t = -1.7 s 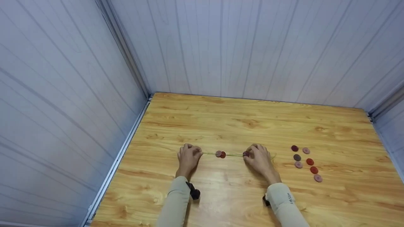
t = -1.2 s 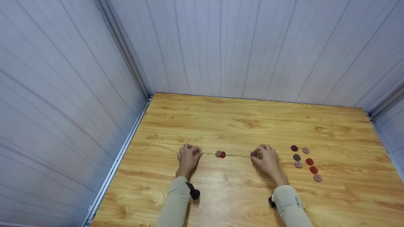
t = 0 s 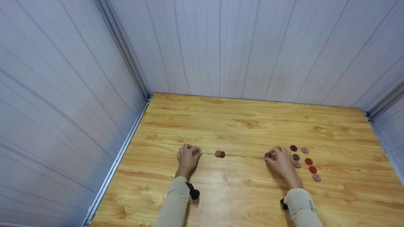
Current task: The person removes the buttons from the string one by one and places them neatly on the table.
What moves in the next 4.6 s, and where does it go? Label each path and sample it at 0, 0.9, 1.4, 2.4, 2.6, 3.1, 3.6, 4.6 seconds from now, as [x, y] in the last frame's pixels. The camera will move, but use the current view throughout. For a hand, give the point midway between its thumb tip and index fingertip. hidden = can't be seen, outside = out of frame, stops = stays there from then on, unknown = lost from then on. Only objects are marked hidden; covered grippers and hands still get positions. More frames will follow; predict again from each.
dark maroon button: [268, 155] [273, 156] [278, 157] [286, 159] [287, 159] [289, 160] [289, 160] [291, 162]
right hand: [266, 154] [271, 156] [276, 156] [283, 158] [284, 159] [286, 159] stops

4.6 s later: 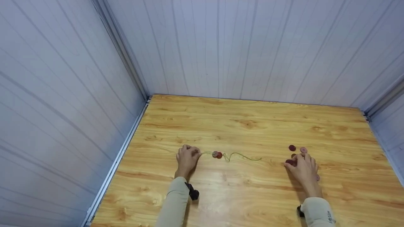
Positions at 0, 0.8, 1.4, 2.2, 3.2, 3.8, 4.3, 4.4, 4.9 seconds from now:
dark maroon button: [290, 162] [297, 171] [298, 171] hidden [298, 172] stops
green string: [230, 157] [230, 157] [230, 157] [230, 157] [230, 157] [229, 158] [226, 155] [226, 155] [209, 153]
right hand: [287, 161] [295, 171] [295, 170] [280, 156] [247, 149] [230, 152] [222, 154] [221, 154] [218, 154]

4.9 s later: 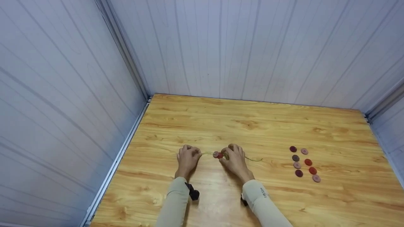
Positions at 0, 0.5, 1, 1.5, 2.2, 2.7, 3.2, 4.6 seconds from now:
red button: [220, 155] [221, 155] [227, 155] [236, 154] [249, 152] [256, 152] [264, 152] [279, 153]
green string: [210, 153] [210, 154] [212, 155] [225, 155] [228, 154] [230, 154] [233, 154] [237, 155]
right hand: [218, 155] [219, 155] [224, 154] [233, 153] [246, 151] [253, 151] [262, 151] [277, 152]

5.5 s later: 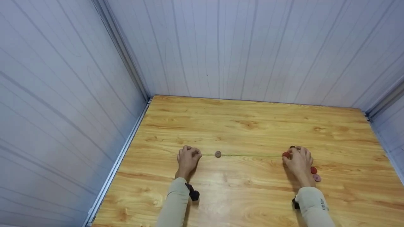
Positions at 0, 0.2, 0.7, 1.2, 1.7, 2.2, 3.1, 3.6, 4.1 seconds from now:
red button: [286, 154] [287, 155] [289, 156] [293, 162] [298, 171] [301, 179] stops
green string: [240, 156] [221, 153] stops
right hand: [284, 154] [285, 154] [287, 155] [291, 161] [296, 171] [298, 178] [299, 179] [287, 167] [264, 159]

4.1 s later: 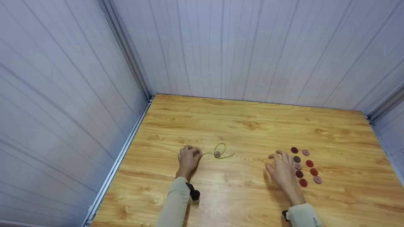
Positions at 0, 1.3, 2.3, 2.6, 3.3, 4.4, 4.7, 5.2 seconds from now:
pink button: [217, 154] [218, 154] [219, 155] [219, 154] [220, 153] [235, 152] [242, 151] [252, 150]
green string: [221, 153] [214, 152] [211, 155] [211, 154] [211, 154] [218, 153] [221, 153] [227, 153]
right hand: [265, 160] [215, 154] [217, 153] [219, 152] [215, 153] [232, 149] [239, 147] [250, 148]

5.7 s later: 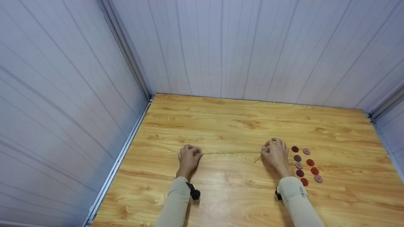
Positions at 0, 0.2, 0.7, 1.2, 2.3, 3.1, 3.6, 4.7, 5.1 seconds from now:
pink button: [265, 149] [270, 149] [280, 149] [285, 150] [291, 152] [304, 169] [311, 186] [307, 192] [307, 192]
green string: [232, 153] [235, 153] [238, 153] [241, 153] [211, 154] stops
right hand: [262, 147] [267, 146] [278, 147] [284, 148] [290, 150] [303, 167] [308, 182] [303, 189] [302, 189]

